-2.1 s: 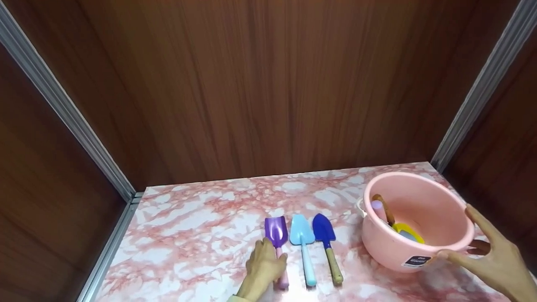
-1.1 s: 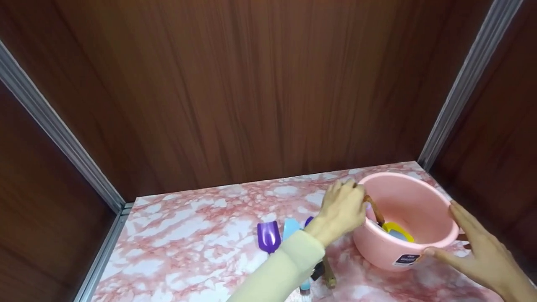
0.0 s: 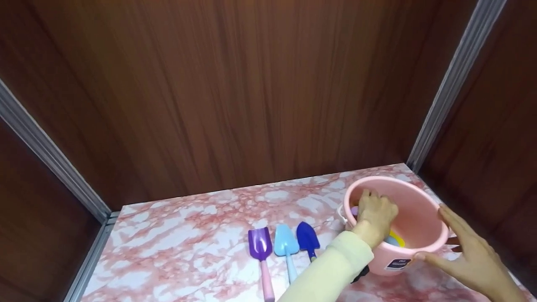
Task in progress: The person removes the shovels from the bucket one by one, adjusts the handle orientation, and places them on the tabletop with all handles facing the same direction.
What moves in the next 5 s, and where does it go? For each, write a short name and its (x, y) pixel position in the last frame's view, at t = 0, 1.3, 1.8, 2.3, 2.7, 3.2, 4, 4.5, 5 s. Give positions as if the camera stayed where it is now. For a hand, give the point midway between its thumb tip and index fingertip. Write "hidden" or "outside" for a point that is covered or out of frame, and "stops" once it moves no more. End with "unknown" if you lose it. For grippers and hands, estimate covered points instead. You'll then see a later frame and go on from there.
yellow shovel with wooden handle: (396, 237) hidden hidden (397, 229) (396, 224) (393, 207) (370, 195) (330, 206) (285, 231)

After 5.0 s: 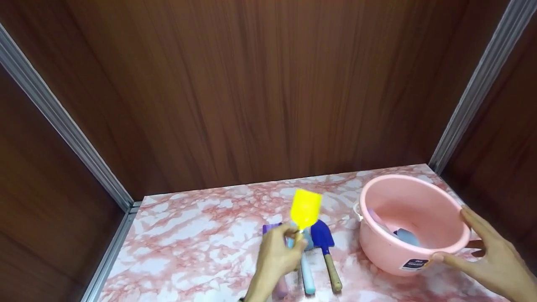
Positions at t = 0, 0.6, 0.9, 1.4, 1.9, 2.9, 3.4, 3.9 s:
yellow shovel with wooden handle: (301, 225) (267, 247) (256, 252) (252, 255) stops
left hand: (309, 233) (273, 251) (264, 255) (260, 258) (261, 259) (257, 250) (290, 220) (380, 209)

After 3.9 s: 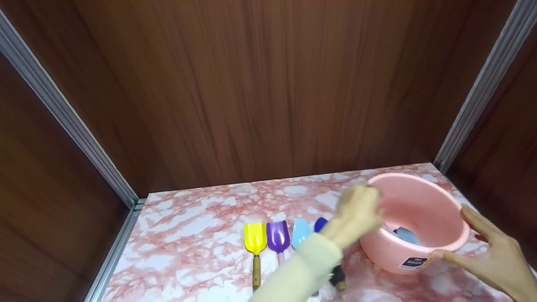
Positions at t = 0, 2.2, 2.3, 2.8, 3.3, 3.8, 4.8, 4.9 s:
light blue rounded shovel: (405, 236) (409, 237) (413, 235) (410, 216) (409, 199) (390, 204) (311, 229) (301, 233)
left hand: (385, 207) (409, 226) (409, 225) (406, 215) (403, 208) (387, 207) (319, 234) (309, 237)

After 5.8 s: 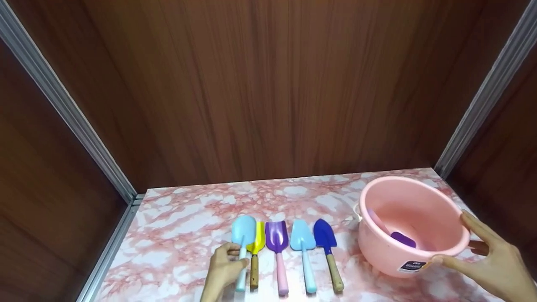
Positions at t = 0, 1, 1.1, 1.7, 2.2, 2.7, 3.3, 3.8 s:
light blue rounded shovel: (243, 247) (229, 251) stops
left hand: (249, 250) (232, 255) (233, 256) (231, 246) (261, 224) (308, 208) (367, 201) (395, 217)

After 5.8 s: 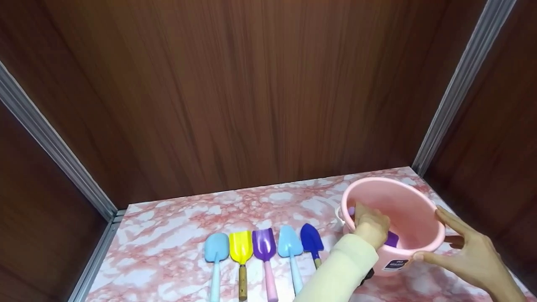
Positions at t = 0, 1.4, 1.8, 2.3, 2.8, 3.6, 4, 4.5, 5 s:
purple shovel with pink handle: (387, 235) (385, 203) (366, 199) (322, 213) (274, 229) (214, 250) (198, 260) (189, 267) (189, 268)
left hand: (385, 228) (383, 217) (363, 205) (323, 219) (279, 233) (219, 253) (202, 262) (196, 268) (195, 269)

